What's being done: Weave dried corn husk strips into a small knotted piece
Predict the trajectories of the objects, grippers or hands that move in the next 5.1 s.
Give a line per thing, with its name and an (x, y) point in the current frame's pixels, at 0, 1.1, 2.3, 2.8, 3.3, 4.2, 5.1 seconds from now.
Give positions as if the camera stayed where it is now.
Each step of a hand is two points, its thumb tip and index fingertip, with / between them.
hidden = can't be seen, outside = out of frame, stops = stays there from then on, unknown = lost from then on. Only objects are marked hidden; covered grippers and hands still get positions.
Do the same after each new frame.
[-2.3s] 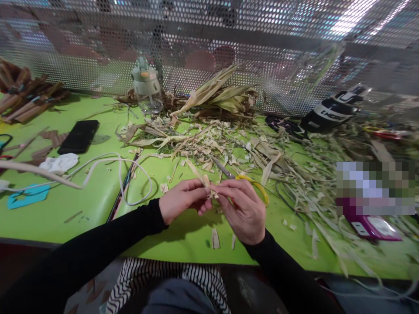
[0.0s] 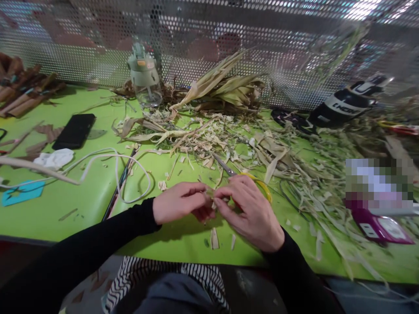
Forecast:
left hand: (213, 200)/(215, 205) (214, 207)/(211, 208) (216, 207)/(212, 209) (211, 197)/(216, 201) (211, 204)/(219, 198) (210, 202)/(216, 194) (210, 194)/(213, 200)
right hand: (217, 196)/(217, 201) (216, 202)/(214, 209) (225, 200)/(227, 207) (223, 194)/(229, 198) (223, 201)/(226, 207) (221, 198)/(223, 205) (217, 196)/(212, 194)

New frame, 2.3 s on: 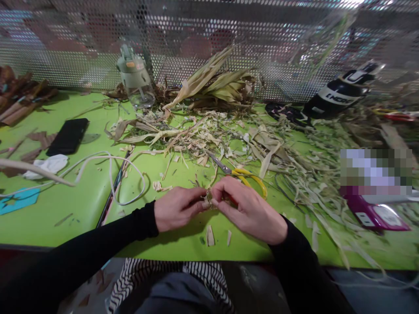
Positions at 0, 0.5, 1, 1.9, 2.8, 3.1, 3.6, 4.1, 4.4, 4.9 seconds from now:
small woven corn husk piece: (208, 200) (207, 193) (205, 199) (204, 196) (202, 192) (201, 194) (205, 193) (204, 194) (205, 184) (205, 185)
left hand: (210, 204)/(207, 206) (204, 195)/(210, 198) (205, 201)/(213, 194) (204, 199)/(211, 191) (203, 191)/(206, 197) (202, 192)/(208, 193) (206, 192)/(208, 190) (207, 194)/(211, 188) (206, 183)/(197, 182) (206, 186)/(198, 186)
right hand: (219, 197)/(220, 203) (216, 190)/(222, 194) (216, 198)/(219, 203) (214, 195)/(216, 201) (210, 192)/(205, 191) (211, 194)/(203, 196) (211, 191)/(214, 194) (212, 194)/(220, 192) (211, 187)/(213, 186) (212, 185)/(210, 186)

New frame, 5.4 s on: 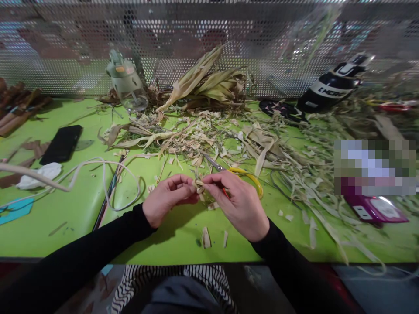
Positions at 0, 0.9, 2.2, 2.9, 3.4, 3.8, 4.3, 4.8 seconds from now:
small woven corn husk piece: (200, 187) (199, 185) (201, 188) (202, 183) (200, 190) (201, 190) (189, 176) (188, 178)
left hand: (200, 186)/(193, 186) (199, 187)/(192, 186) (201, 190)/(198, 184) (196, 185)/(193, 177) (200, 190)/(199, 186) (198, 185)/(195, 186) (184, 170)/(183, 176) (182, 166)/(180, 172)
right hand: (206, 184)/(204, 184) (206, 183)/(205, 184) (208, 185)/(207, 180) (211, 182)/(207, 175) (202, 191)/(206, 191) (208, 180)/(210, 182) (187, 188)/(190, 192) (195, 185)/(202, 191)

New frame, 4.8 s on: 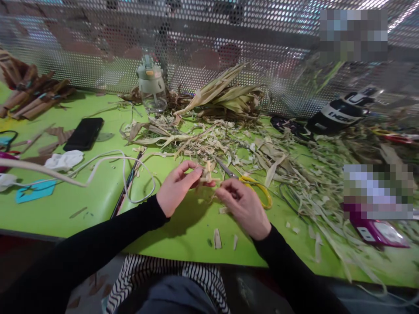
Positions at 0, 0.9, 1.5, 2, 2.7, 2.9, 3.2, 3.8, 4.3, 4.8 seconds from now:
small woven corn husk piece: (208, 181) (217, 188) (222, 203) (215, 178) (220, 188) (219, 188) (219, 192) (216, 190) (211, 193) (204, 179)
left hand: (205, 169)/(201, 175) (226, 199)/(220, 194) (224, 199)/(226, 216) (218, 184)/(221, 171) (218, 192)/(219, 185) (220, 193)/(212, 188) (217, 190)/(206, 192) (215, 199)/(209, 190) (218, 200)/(214, 194) (206, 179)/(206, 176)
right hand: (214, 188)/(218, 195) (224, 185)/(215, 179) (232, 182)/(224, 187) (220, 188)/(214, 194) (225, 183)/(216, 175) (218, 188)/(214, 182) (211, 197)/(214, 191) (222, 183)/(220, 185) (218, 191)/(221, 189) (248, 171)/(242, 175)

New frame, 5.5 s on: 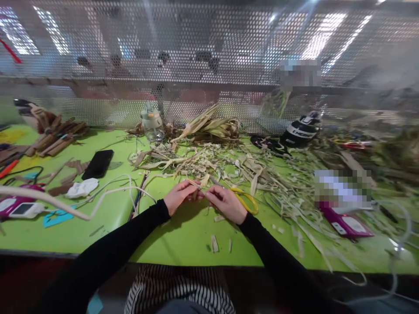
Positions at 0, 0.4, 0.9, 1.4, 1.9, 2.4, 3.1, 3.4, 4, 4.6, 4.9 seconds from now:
left hand: (198, 185)/(199, 184) (205, 194)/(201, 188) (195, 187)/(199, 186) (195, 188)/(201, 186) (196, 189)/(202, 188) (196, 188)/(200, 188) (199, 191)/(199, 185) (203, 192)/(199, 188) (202, 192)/(199, 189) (205, 190)/(200, 190) (205, 188)/(201, 188)

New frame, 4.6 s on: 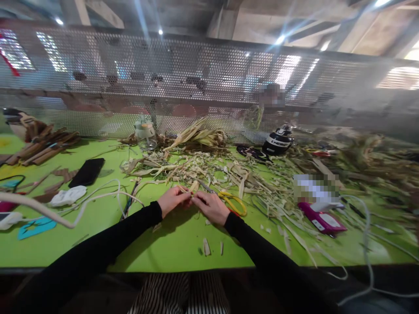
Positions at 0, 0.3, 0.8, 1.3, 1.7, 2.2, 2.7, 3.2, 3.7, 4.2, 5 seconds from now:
small woven corn husk piece: (192, 193) (190, 186) (193, 201) (193, 202) (192, 203) (192, 204) (192, 202) (195, 201) (189, 194) (190, 205) (190, 195)
left hand: (195, 192)/(191, 193) (195, 188)/(191, 190) (196, 200)/(193, 210) (195, 201)/(190, 210) (195, 203)/(191, 210) (195, 204)/(192, 210) (194, 204)/(192, 209) (193, 197)/(194, 204) (192, 193)/(189, 198) (194, 198)/(196, 205) (193, 194)/(191, 193)
right hand: (193, 198)/(196, 206) (191, 193)/(193, 204) (193, 192)/(196, 203) (190, 190)/(196, 200) (191, 191)/(197, 201) (192, 193)/(194, 203) (191, 193)/(193, 202) (196, 186)/(197, 196) (190, 199)/(198, 212) (189, 203)/(187, 203) (192, 201)/(197, 206)

